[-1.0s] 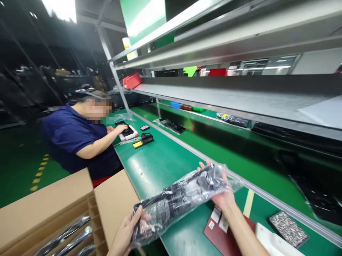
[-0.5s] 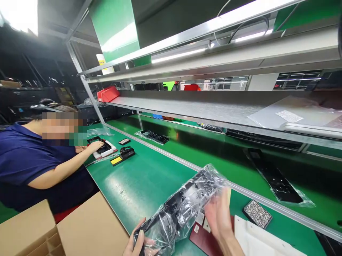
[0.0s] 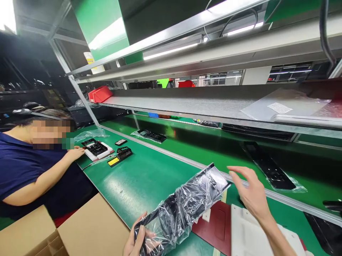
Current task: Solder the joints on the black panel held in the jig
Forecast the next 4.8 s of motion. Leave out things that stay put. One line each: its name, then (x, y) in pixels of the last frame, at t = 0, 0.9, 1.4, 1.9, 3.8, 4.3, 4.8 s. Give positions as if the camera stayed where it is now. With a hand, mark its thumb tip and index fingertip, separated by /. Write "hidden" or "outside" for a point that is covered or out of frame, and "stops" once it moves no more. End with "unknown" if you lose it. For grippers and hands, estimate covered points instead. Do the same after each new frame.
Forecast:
black plastic panel: (195, 202) (223, 194) (256, 235) (251, 242) (247, 229) stops
clear plastic bag: (174, 205) (166, 204) hidden hidden (144, 186) stops
right hand: (232, 175)/(228, 173) (257, 193)/(261, 184) outside outside unknown

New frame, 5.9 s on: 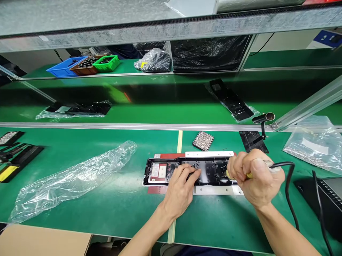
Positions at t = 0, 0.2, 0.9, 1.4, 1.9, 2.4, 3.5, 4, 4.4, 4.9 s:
left hand: (190, 178)/(201, 170) (189, 178)/(201, 170) (191, 176)/(201, 168) (202, 141)/(204, 141) (204, 141)/(205, 143) (216, 159)/(217, 162) (211, 168)/(221, 165) (211, 168)/(221, 165) (200, 140)/(201, 142) (204, 139)/(204, 142)
right hand: (249, 156)/(247, 175) (249, 157)/(248, 176) (244, 157)/(243, 175) (241, 159)/(240, 176) (241, 161)/(243, 178) (248, 154)/(251, 172) (247, 156)/(249, 173) (246, 157)/(246, 175) (244, 157)/(244, 175) (246, 158)/(249, 175)

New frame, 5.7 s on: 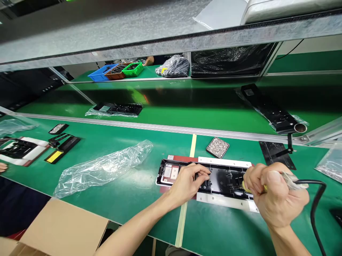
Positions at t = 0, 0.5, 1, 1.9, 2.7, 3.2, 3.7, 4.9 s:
left hand: (209, 176)/(211, 175) (209, 184)/(213, 179) (208, 187)/(217, 181) (200, 191)/(212, 186) (215, 146)/(214, 150) (212, 148)/(214, 149) (213, 173)/(212, 174) (203, 175)/(209, 173)

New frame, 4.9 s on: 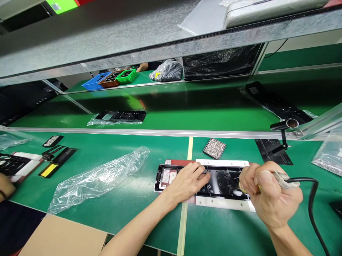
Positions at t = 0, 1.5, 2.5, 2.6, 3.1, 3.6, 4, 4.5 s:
yellow-handled soldering iron: (258, 185) (258, 186) (262, 179) (261, 179) (255, 178) (245, 174) (240, 173) (237, 175)
left hand: (203, 177)/(209, 174) (203, 177)/(210, 172) (203, 179)/(210, 174) (203, 181)/(210, 175) (207, 174)/(215, 168) (254, 171)/(265, 156) (247, 167)/(258, 166) (249, 168)/(258, 165)
right hand: (257, 168)/(261, 187) (259, 168)/(260, 187) (280, 165)/(262, 166) (273, 164)/(261, 174) (255, 160)/(254, 177) (269, 162)/(237, 178) (258, 167)/(226, 176) (253, 162)/(229, 177)

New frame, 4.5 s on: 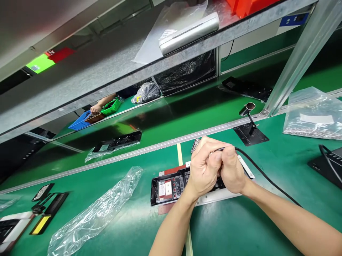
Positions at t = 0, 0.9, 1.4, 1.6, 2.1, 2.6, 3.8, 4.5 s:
right hand: (224, 147)/(216, 169) (219, 146)/(212, 167) (220, 147)/(211, 168) (220, 149)/(208, 170) (222, 149)/(207, 170) (221, 149)/(207, 170) (220, 150)/(201, 170) (221, 150)/(211, 171)

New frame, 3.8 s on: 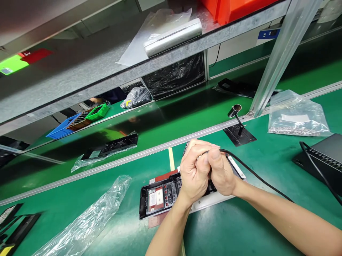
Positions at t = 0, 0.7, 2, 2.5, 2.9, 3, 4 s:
right hand: (210, 152)/(194, 174) (211, 152)/(203, 175) (208, 152)/(210, 173) stops

